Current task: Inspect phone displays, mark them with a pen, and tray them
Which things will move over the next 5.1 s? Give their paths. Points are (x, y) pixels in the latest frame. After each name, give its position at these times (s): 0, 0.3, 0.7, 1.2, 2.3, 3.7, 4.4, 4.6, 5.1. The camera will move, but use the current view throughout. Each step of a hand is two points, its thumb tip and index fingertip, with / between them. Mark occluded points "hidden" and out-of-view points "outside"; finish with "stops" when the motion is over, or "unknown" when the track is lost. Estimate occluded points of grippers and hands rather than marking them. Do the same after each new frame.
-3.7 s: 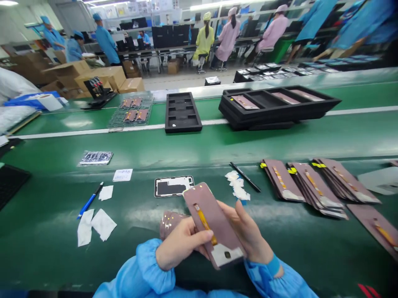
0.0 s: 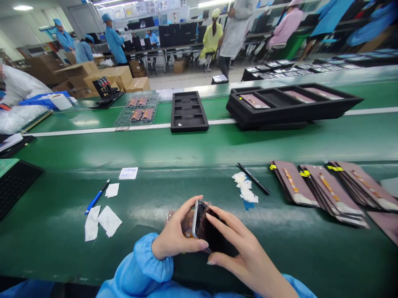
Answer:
phone display panel with mauve back: (215, 232) (215, 232) (216, 233) (214, 226) (216, 193) (216, 194) (210, 196) (209, 199) (207, 199)
phone housing frame: (198, 223) (197, 223) (197, 223) (204, 223) (216, 195) (216, 196) (210, 198) (210, 201) (207, 201)
left hand: (207, 249)/(203, 198) (207, 252)/(201, 198) (207, 252)/(202, 198) (192, 211)/(200, 198) (212, 236)/(216, 226) (206, 223)/(198, 234) (208, 222)/(203, 223) (212, 226)/(204, 223) (213, 232)/(204, 222)
right hand: (210, 253)/(208, 215) (209, 253)/(207, 216) (209, 255)/(207, 216) (209, 244)/(212, 206) (233, 216)/(222, 215) (234, 223)/(222, 211) (226, 228)/(217, 213) (224, 230)/(215, 217) (224, 232)/(214, 219)

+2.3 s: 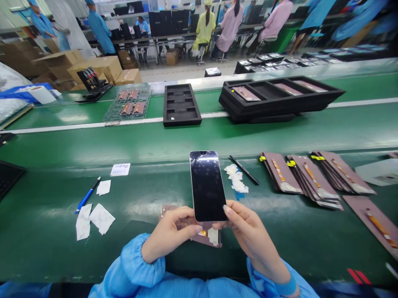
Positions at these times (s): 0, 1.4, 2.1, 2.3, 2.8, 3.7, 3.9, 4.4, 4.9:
phone display panel with mauve back: (208, 186) (207, 187) (202, 189) (201, 192) (199, 193) (207, 226) (208, 226) (191, 199) (156, 148)
phone housing frame: (208, 188) (207, 189) (202, 191) (201, 194) (199, 194) (207, 227) (208, 228) (191, 201) (156, 150)
left hand: (204, 228)/(208, 218) (198, 215)/(191, 226) (200, 215)/(196, 216) (204, 218)/(196, 216) (205, 223)/(196, 215) (195, 212)/(201, 210) (197, 213)/(201, 212) (178, 175)/(183, 169) (153, 144)/(150, 140)
right hand: (223, 207)/(213, 207) (225, 214)/(213, 203) (217, 219)/(209, 205) (215, 221)/(207, 209) (215, 223)/(206, 211) (220, 215)/(217, 225) (223, 216)/(224, 229) (217, 206)/(208, 209) (208, 222)/(207, 204)

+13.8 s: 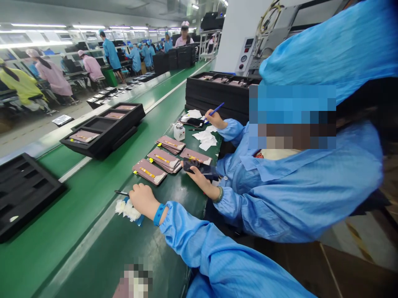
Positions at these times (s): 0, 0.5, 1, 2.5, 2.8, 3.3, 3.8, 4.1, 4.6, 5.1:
black marker pen: (126, 195) (128, 184) (127, 195) hidden (143, 198) (137, 215) (122, 240) (102, 248) (96, 253) (95, 268)
black pen cap: hidden hidden hidden (136, 249) (125, 219) (127, 230) stops
right hand: (133, 197)/(134, 197) (129, 190)/(124, 189) (122, 202)/(125, 201) unknown

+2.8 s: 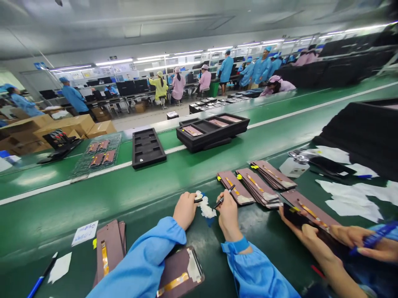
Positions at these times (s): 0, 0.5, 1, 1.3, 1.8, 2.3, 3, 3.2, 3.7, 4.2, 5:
black marker pen: (225, 197) (213, 206) (198, 213) (188, 206) (175, 205) (170, 214) (167, 217) (166, 217) (179, 208) (179, 206) (176, 208)
black pen cap: (198, 200) (196, 209) stops
mauve display with orange cable and yellow tab: (108, 251) (108, 251) (107, 265) (126, 243) (157, 234) (154, 237) stops
mauve display with orange cable and yellow tab: hidden hidden hidden (99, 245) (99, 245) (99, 245) (99, 245) (99, 245) (99, 245) (96, 248) (162, 233)
left hand: (194, 204)/(195, 199) (160, 243)/(157, 236) (102, 260)/(99, 270) (119, 238)/(118, 237) (150, 231)/(149, 234) (155, 227)/(156, 224) (156, 227)/(156, 225) (155, 228)/(156, 226) (133, 228)/(133, 229) (89, 231)/(90, 234) (152, 220)/(155, 218)
right hand: (224, 189)/(220, 198) (211, 198)/(214, 206) (194, 210)/(197, 214) (184, 202)/(183, 206) (165, 206)/(168, 211) (159, 218)/(162, 220) (157, 220)/(158, 225) (157, 221)/(158, 224) (167, 209)/(171, 212) (168, 207)/(171, 209) (165, 211)/(169, 214)

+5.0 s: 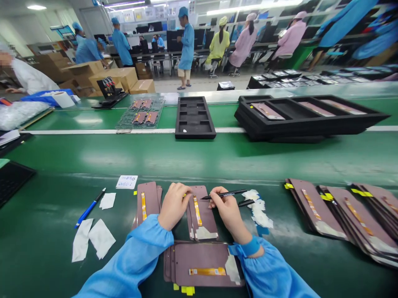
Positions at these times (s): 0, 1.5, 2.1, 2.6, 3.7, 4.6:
black marker pen: (224, 195) (230, 196) (241, 194) (222, 195) (218, 197) (228, 196)
mauve display with orange cable and yellow tab: (147, 204) (147, 204) (189, 210) (202, 213) stops
mauve display with orange cable and yellow tab: hidden hidden (150, 207) (150, 207) (150, 207) (148, 217)
left hand: (190, 194)/(193, 194) (147, 183)/(145, 184) (178, 180)/(177, 182) (190, 193)/(192, 193) (194, 203)/(194, 197) (144, 192)/(136, 195)
right hand: (210, 193)/(212, 196) (215, 192)/(216, 196) (227, 188)/(227, 193) (208, 194)/(210, 198) (204, 195)/(205, 199) (214, 192)/(215, 197)

